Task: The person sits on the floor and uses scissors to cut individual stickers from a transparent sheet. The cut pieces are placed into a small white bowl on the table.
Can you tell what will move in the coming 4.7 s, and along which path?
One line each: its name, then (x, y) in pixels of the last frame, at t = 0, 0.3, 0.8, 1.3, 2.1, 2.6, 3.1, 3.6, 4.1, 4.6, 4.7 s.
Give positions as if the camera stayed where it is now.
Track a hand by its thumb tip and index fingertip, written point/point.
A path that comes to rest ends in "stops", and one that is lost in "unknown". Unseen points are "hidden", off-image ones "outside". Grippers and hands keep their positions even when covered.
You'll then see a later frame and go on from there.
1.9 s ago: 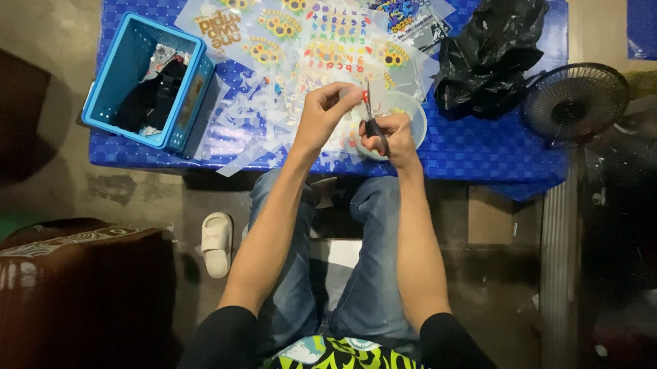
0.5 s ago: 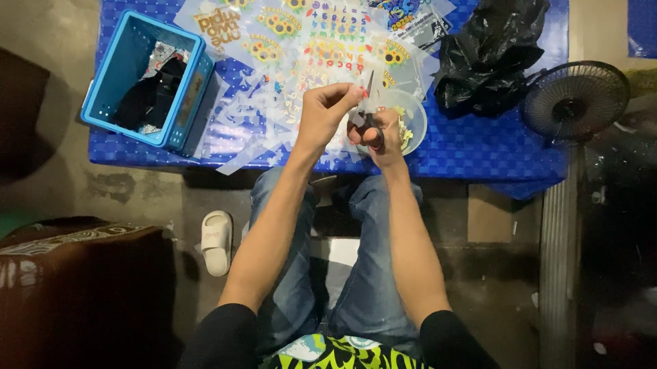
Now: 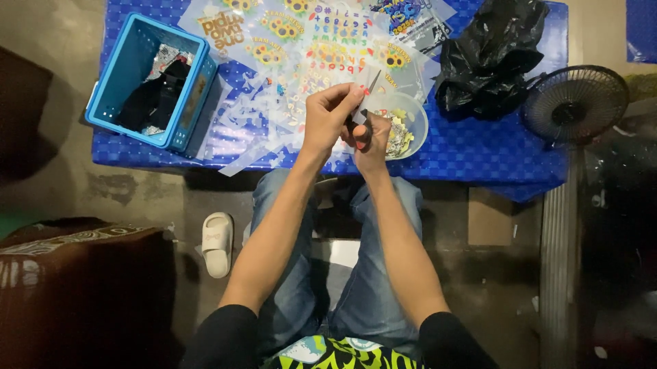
black-handled scissors: (363, 109) (364, 109) (369, 120) (370, 121) (373, 112) (370, 122) (372, 117) (367, 126) (370, 118) (367, 123) (367, 126)
transparent sticker piece with red print: (364, 91) (364, 90) (362, 103) (361, 104) (363, 94) (360, 103) (362, 97) (357, 107) (358, 96) (357, 103) (357, 105)
left hand: (358, 88)/(360, 89) (359, 89)/(360, 90) (360, 102)/(360, 105) (362, 99)/(363, 104) (359, 92)/(361, 93) (359, 100)/(355, 114) (359, 95)/(360, 100) (354, 102)/(355, 108) (357, 93)/(357, 95) (352, 96)/(356, 99) (353, 98)/(356, 101)
right hand: (353, 125)/(345, 134) (352, 126)/(348, 139) (353, 142)/(368, 147) (358, 145)/(363, 143) (357, 135)/(367, 138) (357, 144)/(363, 143) (356, 139)/(369, 143) (352, 149)/(362, 147) (352, 140)/(364, 141) (352, 149)/(365, 151) (353, 150)/(364, 152)

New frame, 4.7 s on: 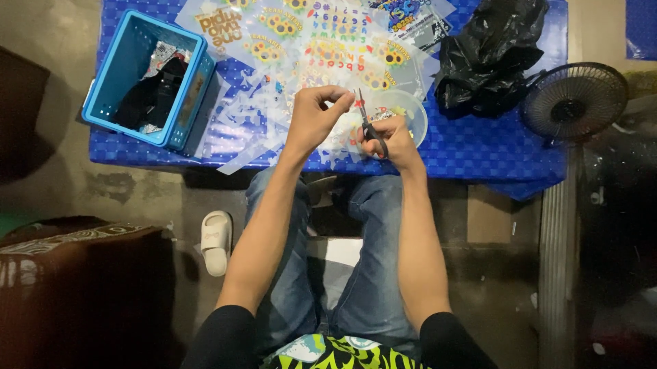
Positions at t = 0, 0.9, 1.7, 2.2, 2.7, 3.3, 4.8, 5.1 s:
black-handled scissors: (366, 123) (368, 111) (364, 107) (359, 102) (364, 103) (361, 105) (354, 99) (357, 100)
transparent sticker piece with red print: (356, 103) (363, 96) (356, 89) (352, 85) (361, 86) (359, 91) (357, 84) (359, 85)
left hand: (352, 95)/(355, 98) (361, 91)/(360, 98) (350, 84)/(351, 96) (351, 80)/(353, 87) (360, 83)/(359, 82) (353, 79)/(352, 81) stops
right hand: (352, 148)/(364, 149) (367, 133)/(359, 141) (361, 131)/(349, 141) (358, 129)/(349, 140) (361, 121)/(353, 132) (354, 124)/(352, 141) (353, 123)/(344, 131) (353, 124)/(344, 133)

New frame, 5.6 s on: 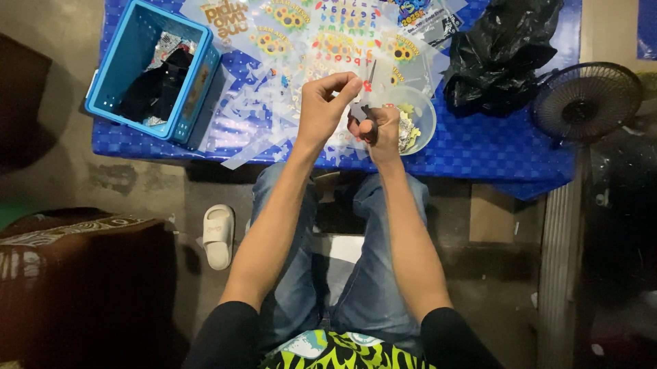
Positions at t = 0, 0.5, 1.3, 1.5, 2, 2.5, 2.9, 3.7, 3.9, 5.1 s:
black-handled scissors: (368, 100) (375, 117) (378, 105) (376, 110) (377, 122) (384, 112) (381, 124) (383, 109) stops
transparent sticker piece with red print: (366, 86) (366, 102) (368, 87) (369, 93) (367, 106) (373, 95) (367, 106) (375, 89) (373, 96) (373, 98)
left hand: (355, 78)/(356, 83) (363, 95)/(366, 98) (369, 86)/(371, 83) (368, 84)/(371, 92) (364, 99)/(369, 103) (373, 87)/(374, 93) (367, 96)/(370, 101) (373, 84)/(371, 80) (369, 85)/(370, 91) (372, 88)/(373, 90)
right hand: (358, 127)/(358, 133) (367, 144)/(374, 144) (358, 128)/(371, 134) (362, 134)/(372, 139) (370, 146)/(386, 153) (367, 136)/(382, 145) (368, 147)/(390, 153) (364, 129)/(371, 126) (364, 136)/(371, 137) (376, 139)/(373, 137)

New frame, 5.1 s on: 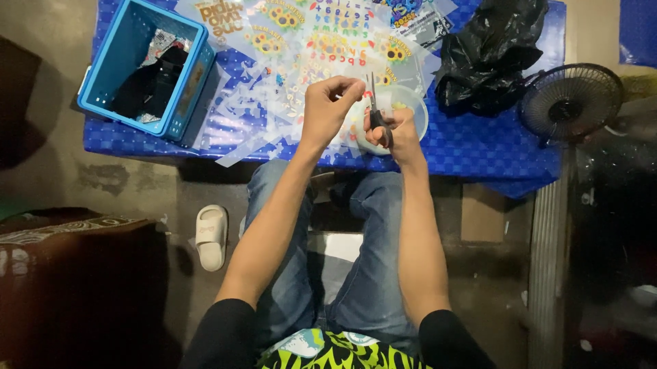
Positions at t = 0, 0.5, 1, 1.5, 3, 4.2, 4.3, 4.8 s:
black-handled scissors: (375, 110) (415, 98) (410, 93) (367, 114) (369, 109) (377, 105) (393, 97) (422, 92)
transparent sticker piece with red print: (366, 93) (353, 96) (365, 94) (362, 88) (365, 89) (363, 87) (363, 98) (373, 102)
left hand: (366, 83)/(366, 86) (356, 85)/(359, 84) (381, 94)/(374, 96) (361, 79)/(361, 85) (364, 83)/(364, 97) (354, 81)/(363, 80) (356, 88)/(367, 86) (378, 95)/(375, 99)
right hand: (369, 133)/(367, 133) (391, 106)/(395, 94) (379, 91)/(386, 90) (343, 136)/(352, 127) (354, 129)/(361, 135) (356, 119)/(363, 119) (368, 103)/(373, 101) (393, 86)/(404, 86)

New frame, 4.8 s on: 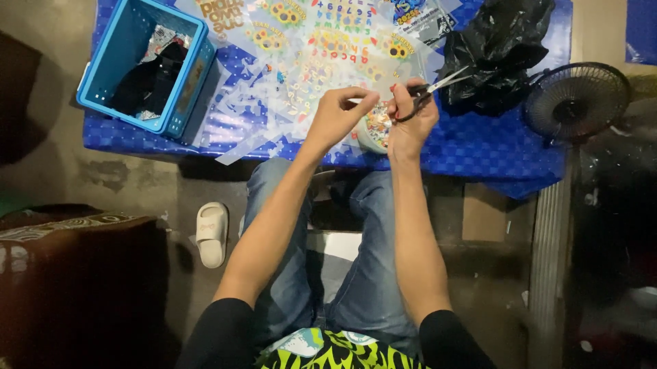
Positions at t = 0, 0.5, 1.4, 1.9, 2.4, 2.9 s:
black-handled scissors: (426, 90) (376, 107) (371, 107) (372, 107) (372, 106) (370, 114)
transparent sticker piece with red print: (376, 100) (360, 88) (366, 89) (368, 89) (369, 90) (363, 96)
left hand: (381, 93)/(378, 97) (355, 76)/(360, 84) (362, 80)/(366, 85) (366, 81)/(369, 87) (364, 80)/(368, 87) (362, 84)/(362, 98)
right hand: (396, 84)/(408, 84) (353, 120)/(363, 109) (346, 120)/(355, 123) (349, 120)/(361, 132) (350, 120)/(362, 135) (356, 131)/(378, 144)

